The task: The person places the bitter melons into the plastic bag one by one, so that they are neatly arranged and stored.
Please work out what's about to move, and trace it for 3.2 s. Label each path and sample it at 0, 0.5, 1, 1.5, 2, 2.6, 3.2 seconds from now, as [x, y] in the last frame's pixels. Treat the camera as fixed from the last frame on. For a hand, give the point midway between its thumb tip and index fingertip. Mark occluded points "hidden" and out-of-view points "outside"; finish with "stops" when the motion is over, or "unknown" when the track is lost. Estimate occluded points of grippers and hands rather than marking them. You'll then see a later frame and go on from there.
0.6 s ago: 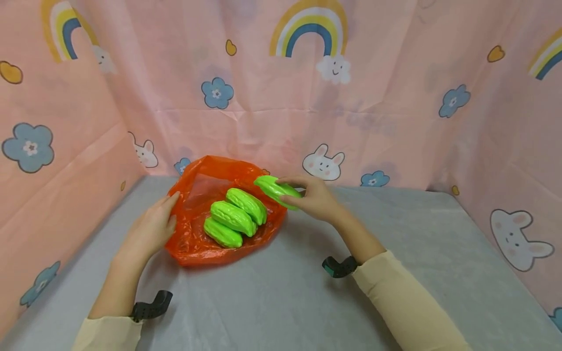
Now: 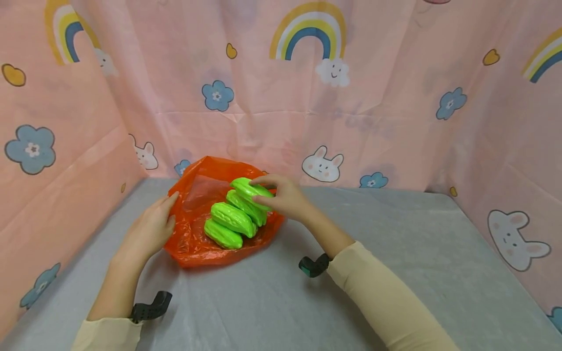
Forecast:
green bitter melon: [253, 193] [238, 197] stops
right hand: [259, 192] [244, 196] [241, 198] [239, 197] [251, 191] [279, 190] [317, 209]

